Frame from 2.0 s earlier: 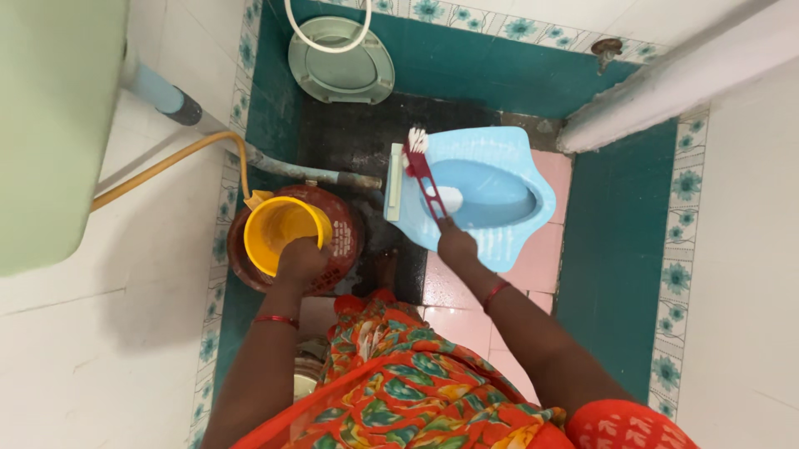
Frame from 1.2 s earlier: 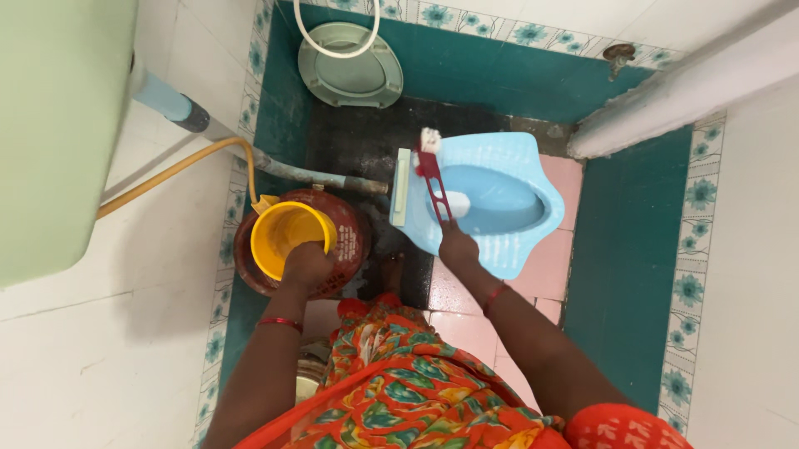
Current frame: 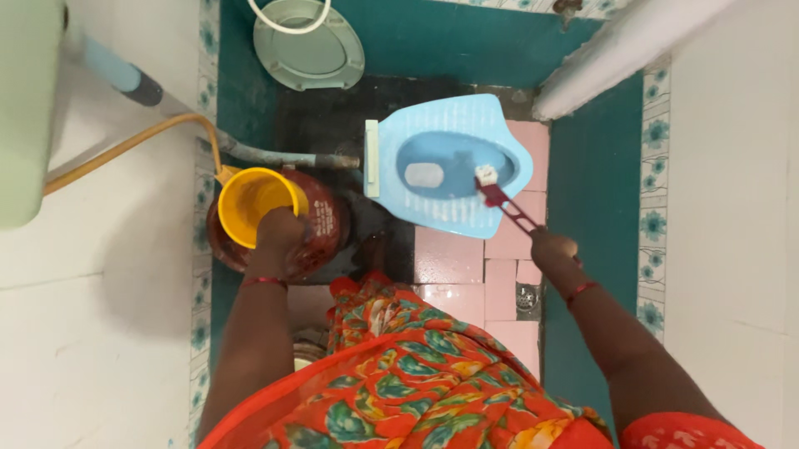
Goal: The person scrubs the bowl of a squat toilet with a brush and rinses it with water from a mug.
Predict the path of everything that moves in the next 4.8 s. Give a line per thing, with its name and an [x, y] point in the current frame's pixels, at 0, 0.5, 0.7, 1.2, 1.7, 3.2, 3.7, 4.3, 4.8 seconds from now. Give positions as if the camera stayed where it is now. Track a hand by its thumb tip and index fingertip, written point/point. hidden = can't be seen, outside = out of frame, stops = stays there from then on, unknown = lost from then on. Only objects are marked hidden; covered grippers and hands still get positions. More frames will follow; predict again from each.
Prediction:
maroon toilet brush with white bristles: [507, 206] [410, 206] [438, 232] [472, 243] [514, 249] [413, 212] [439, 171] [398, 172] [445, 156]
yellow plastic mug: [262, 207] [256, 207] [255, 207] [262, 212] [265, 213] [266, 223] stops
left hand: [303, 215]/[298, 218] [300, 216]/[292, 218] [297, 215]/[293, 218] [306, 224]/[297, 225] [307, 228]/[298, 227] [313, 229]/[300, 239] stops
right hand: [536, 240]/[535, 236] [438, 255]/[433, 239] [476, 277]/[475, 262] [492, 290]/[488, 282] [534, 302]/[532, 288] [464, 262]/[444, 242] [457, 198]/[454, 194] [427, 229]/[421, 207] [447, 202]/[446, 178]

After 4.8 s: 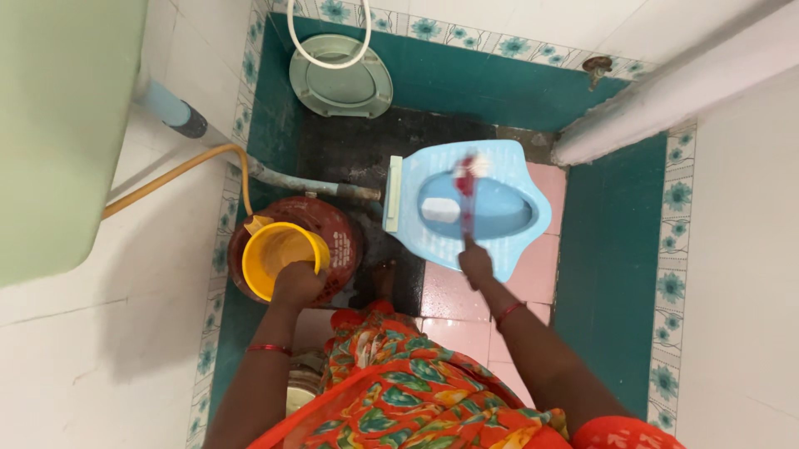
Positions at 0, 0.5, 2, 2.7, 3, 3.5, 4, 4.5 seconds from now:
maroon toilet brush with white bristles: [467, 207] [504, 197] [461, 181] [515, 216] [434, 195] [501, 217] [413, 220] [494, 198]
right hand: [465, 253]/[466, 228] [498, 234]/[498, 221] [469, 230]/[467, 215] [496, 248]/[500, 243] [444, 246]/[443, 229] [484, 249]/[484, 244] [412, 241]/[409, 236] [498, 193]/[503, 197]

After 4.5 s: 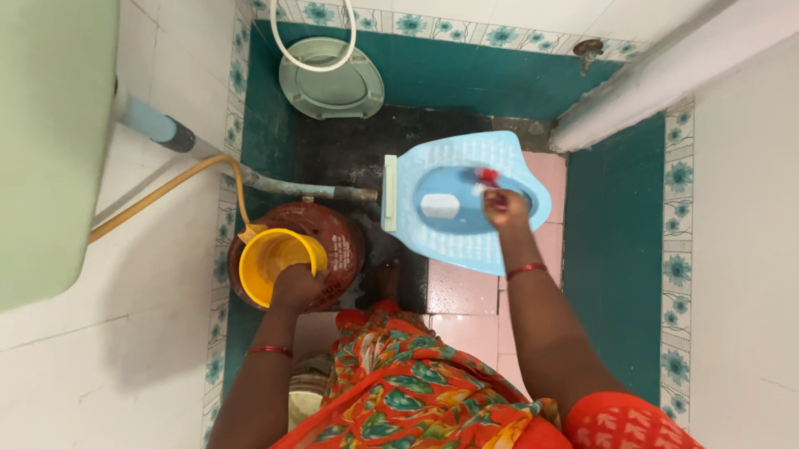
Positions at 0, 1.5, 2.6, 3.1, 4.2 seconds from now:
maroon toilet brush with white bristles: [491, 188] [467, 269] [435, 232] [423, 235] [500, 194]
yellow plastic mug: [281, 267] [280, 267] [380, 235] [325, 234] [282, 258]
left hand: [325, 270]/[316, 276] [324, 271]/[317, 275] [400, 236]/[403, 226] [345, 271]/[345, 262] [323, 256]/[316, 254]
right hand: [494, 182]/[500, 186] [506, 312]/[492, 297] [447, 261]/[442, 248] [454, 283]/[445, 260] [495, 232]/[496, 216]

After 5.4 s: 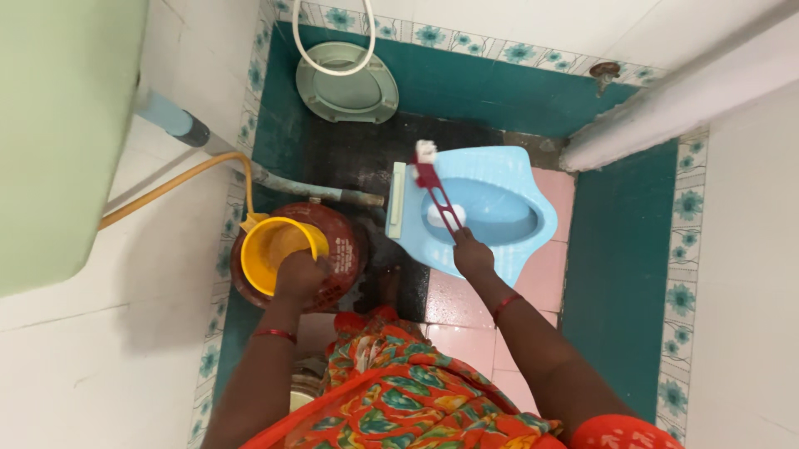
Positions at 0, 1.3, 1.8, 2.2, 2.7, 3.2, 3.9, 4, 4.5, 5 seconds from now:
maroon toilet brush with white bristles: [438, 195] [428, 229] [449, 207] [516, 199] [436, 205] [481, 212] [550, 263] [541, 277] [485, 305] [507, 302]
right hand: [457, 248]/[458, 235] [453, 280]/[454, 276] [459, 256]/[461, 251] [506, 240]/[507, 243] [447, 258]/[456, 248] [470, 255]/[474, 257] [528, 302]/[533, 305] [525, 322]/[530, 322] [494, 366]/[504, 349] [516, 355]/[521, 348]

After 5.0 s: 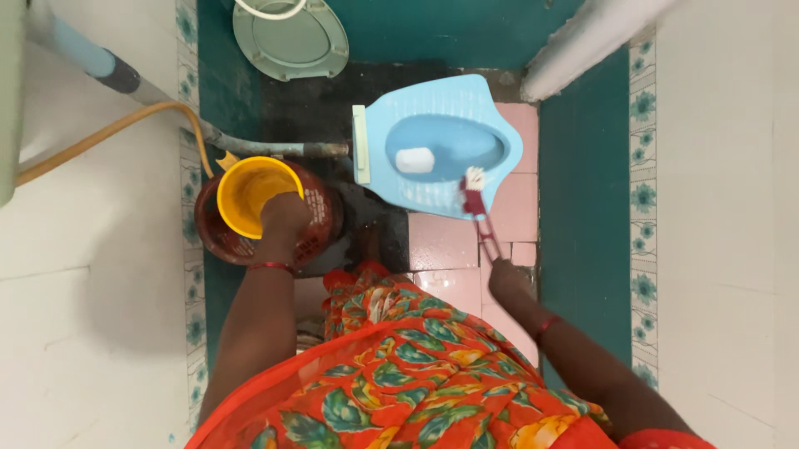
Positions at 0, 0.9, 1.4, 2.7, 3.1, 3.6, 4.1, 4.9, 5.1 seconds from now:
maroon toilet brush with white bristles: [482, 221] [481, 216] [506, 216] [461, 219] [452, 219] [475, 197] [411, 189] [414, 200] [427, 205]
yellow plastic mug: [260, 197] [429, 223] [447, 216] [243, 221] stops
left hand: [302, 205]/[299, 207] [456, 215]/[464, 214] [465, 220]/[472, 217] [278, 219]/[267, 217] [274, 215]/[264, 215] [276, 215]/[268, 220] stops
right hand: [497, 269]/[502, 261] [495, 230]/[492, 237] [518, 250]/[517, 248] [486, 262]/[482, 252] [466, 259]/[469, 255] [502, 228]/[503, 223] [434, 225]/[437, 219] [437, 250]/[436, 226] [456, 249]/[451, 229]

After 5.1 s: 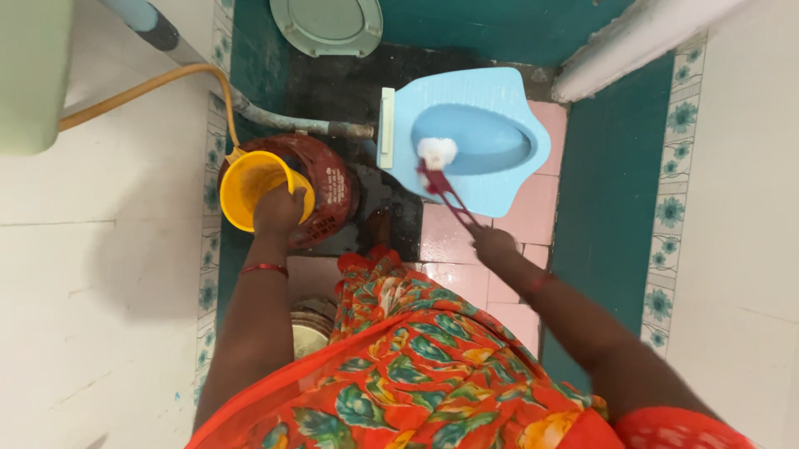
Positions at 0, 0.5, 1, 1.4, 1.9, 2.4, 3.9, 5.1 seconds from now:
maroon toilet brush with white bristles: [449, 197] [472, 205] [459, 118] [522, 126] [487, 175] [435, 185] [479, 118] [434, 127]
right hand: [474, 245]/[471, 224] [489, 242]/[487, 234] [459, 126]/[454, 127] [515, 121]/[517, 117] [533, 199]/[510, 186] [471, 231]/[457, 210] [481, 171]/[484, 150] [441, 184]/[445, 163]

